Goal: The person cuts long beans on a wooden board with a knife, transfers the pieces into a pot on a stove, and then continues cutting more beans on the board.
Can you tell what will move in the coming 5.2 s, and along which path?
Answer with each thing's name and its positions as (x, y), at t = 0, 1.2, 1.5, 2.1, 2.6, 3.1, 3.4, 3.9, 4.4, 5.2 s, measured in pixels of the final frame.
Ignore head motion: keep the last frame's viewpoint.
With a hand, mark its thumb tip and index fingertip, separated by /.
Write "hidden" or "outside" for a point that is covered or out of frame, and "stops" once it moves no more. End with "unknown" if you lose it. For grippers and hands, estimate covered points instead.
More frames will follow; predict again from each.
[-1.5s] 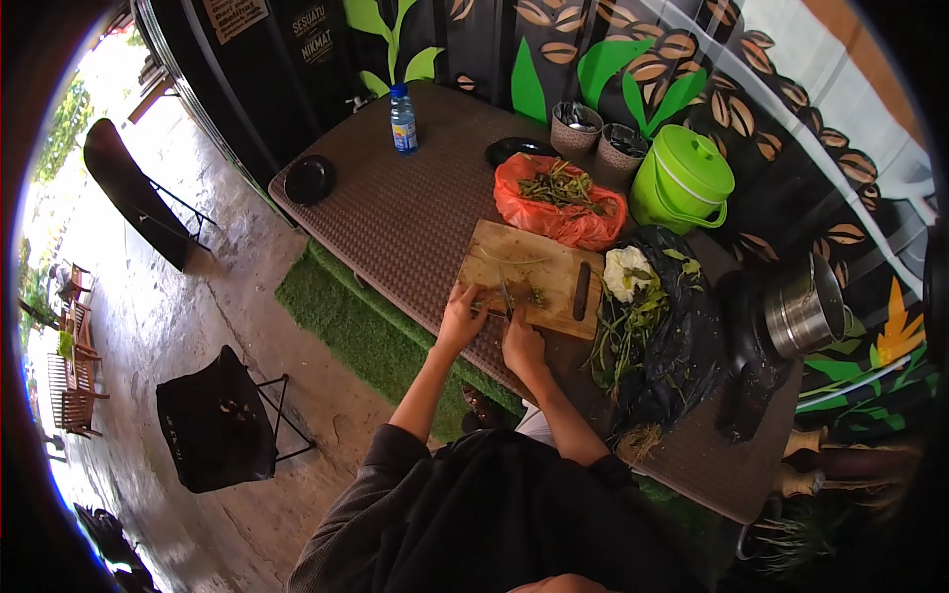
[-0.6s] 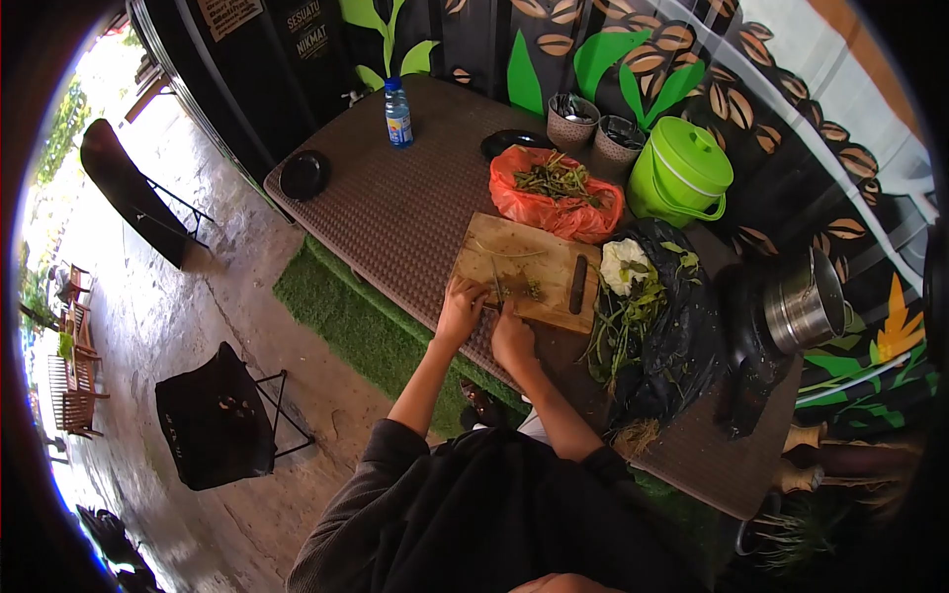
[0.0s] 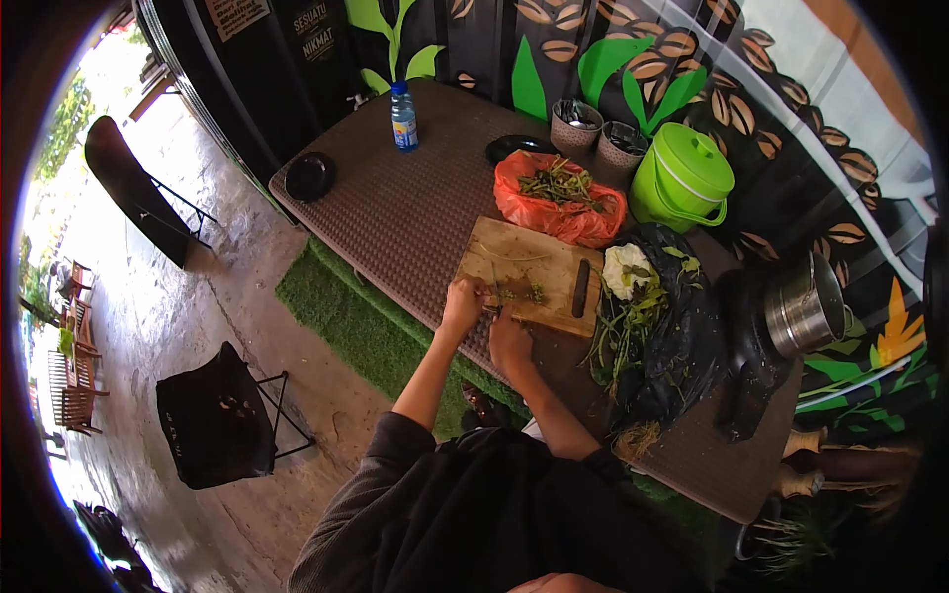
left hand: (484, 294)/(484, 287) (479, 293)/(478, 289) (475, 295)/(480, 290) (472, 293)/(469, 276) (472, 293)/(466, 284) (486, 290)/(485, 282) (485, 287)/(483, 281) (484, 291)/(481, 283) (484, 293)/(480, 285) (529, 255)/(527, 248)

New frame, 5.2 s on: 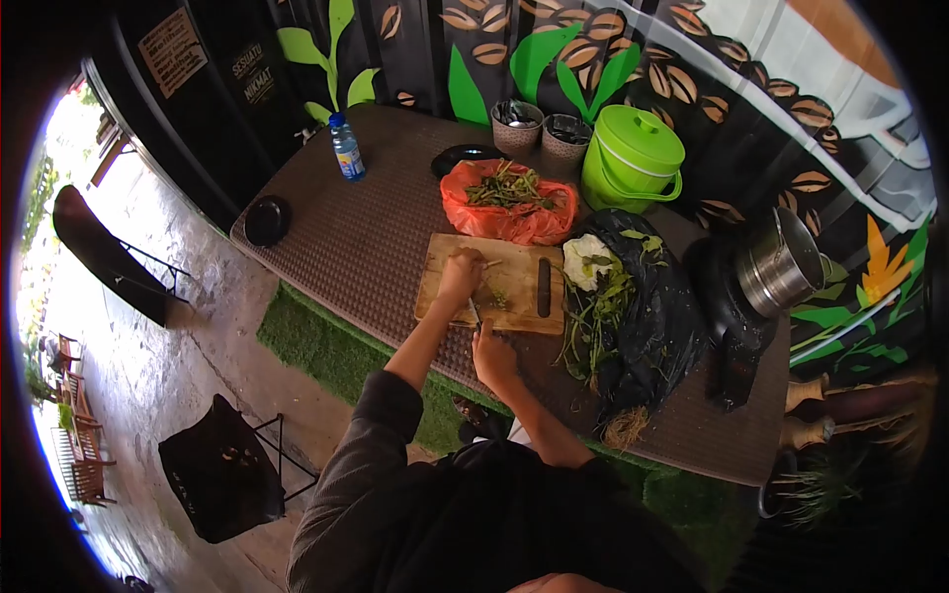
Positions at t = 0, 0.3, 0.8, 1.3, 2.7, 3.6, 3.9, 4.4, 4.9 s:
kitchen knife with black handle: (474, 311) (472, 306) (473, 307) (469, 295) (462, 298) (455, 300) (462, 301) stops
green long bean: (480, 265) (428, 298) (433, 315) (434, 315) (432, 316) (431, 318) (437, 317) stops
left hand: (484, 264)/(482, 257) (440, 286)/(436, 279) (451, 308)/(449, 304) stops
right hand: (475, 332)/(488, 319) (475, 327)/(488, 309) (473, 331)/(485, 319) (470, 316)/(483, 301) (462, 319)/(473, 307) (457, 324)/(469, 306) (465, 327)/(479, 309) stops

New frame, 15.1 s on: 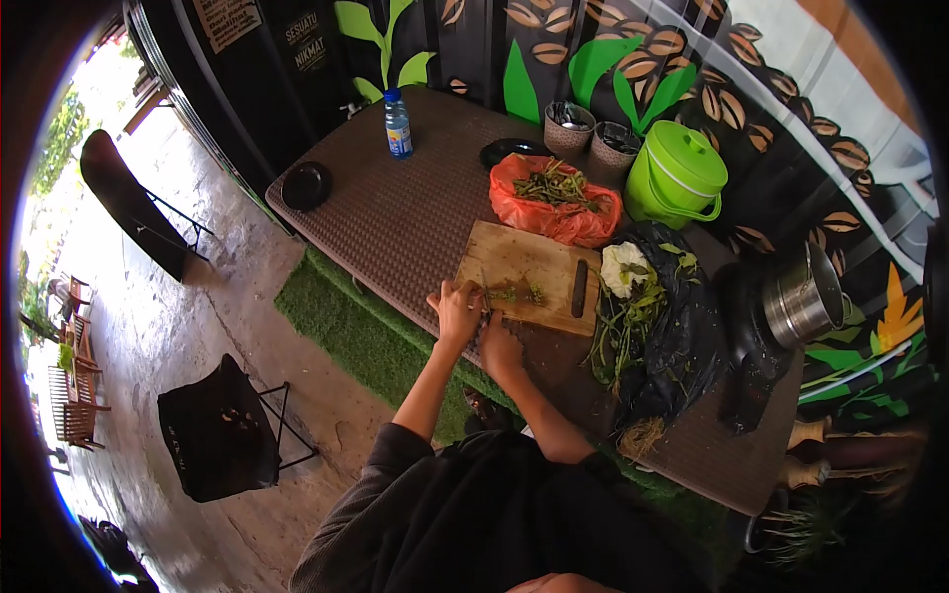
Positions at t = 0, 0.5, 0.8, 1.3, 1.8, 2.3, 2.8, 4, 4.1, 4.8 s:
kitchen knife with black handle: (485, 292) (486, 287) (485, 289) (485, 296) (483, 293) (493, 301) (509, 305) (561, 293) (563, 300) (514, 290)
left hand: (477, 295)/(475, 285) (473, 293)/(470, 280) (473, 293)/(471, 279) (473, 289)/(473, 283) (473, 291)/(472, 286) (476, 279)/(467, 270) (513, 298)/(490, 260) (470, 285)/(469, 271) (474, 288)/(475, 275) (493, 294)/(493, 276)
right hand: (484, 320)/(497, 316) (488, 312)/(499, 307) (486, 315)/(496, 308) (488, 320)/(501, 312) (484, 313)/(499, 303) (504, 318)/(515, 309) (518, 320)/(524, 301) (563, 312)/(574, 310) (565, 317)/(578, 315) (517, 313)/(532, 322)

